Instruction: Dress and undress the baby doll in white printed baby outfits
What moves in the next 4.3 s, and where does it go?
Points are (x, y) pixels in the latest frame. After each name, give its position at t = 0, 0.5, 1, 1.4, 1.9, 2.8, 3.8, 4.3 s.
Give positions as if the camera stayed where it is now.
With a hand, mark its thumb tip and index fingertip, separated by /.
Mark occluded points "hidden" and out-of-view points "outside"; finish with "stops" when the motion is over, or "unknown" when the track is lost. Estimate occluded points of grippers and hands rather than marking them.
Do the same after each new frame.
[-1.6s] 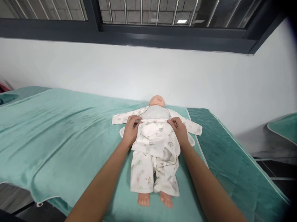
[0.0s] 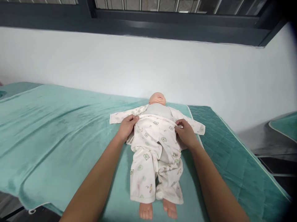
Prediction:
left hand: (140, 117)/(136, 122) (142, 123)/(141, 125) (142, 125)/(142, 126) (140, 132)/(143, 125) (142, 129)/(143, 126) (141, 124)/(137, 126) (138, 122)/(137, 120) (142, 126)/(144, 125)
right hand: (176, 127)/(177, 125) (172, 129)/(174, 128) (172, 130)/(175, 131) (173, 130)/(177, 134) (173, 133)/(175, 138) (173, 133)/(172, 129) stops

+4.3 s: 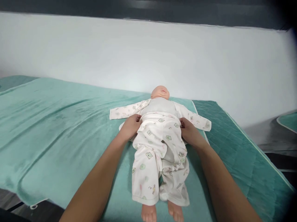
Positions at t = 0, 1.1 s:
left hand: (144, 122)/(145, 120) (145, 121)/(150, 115)

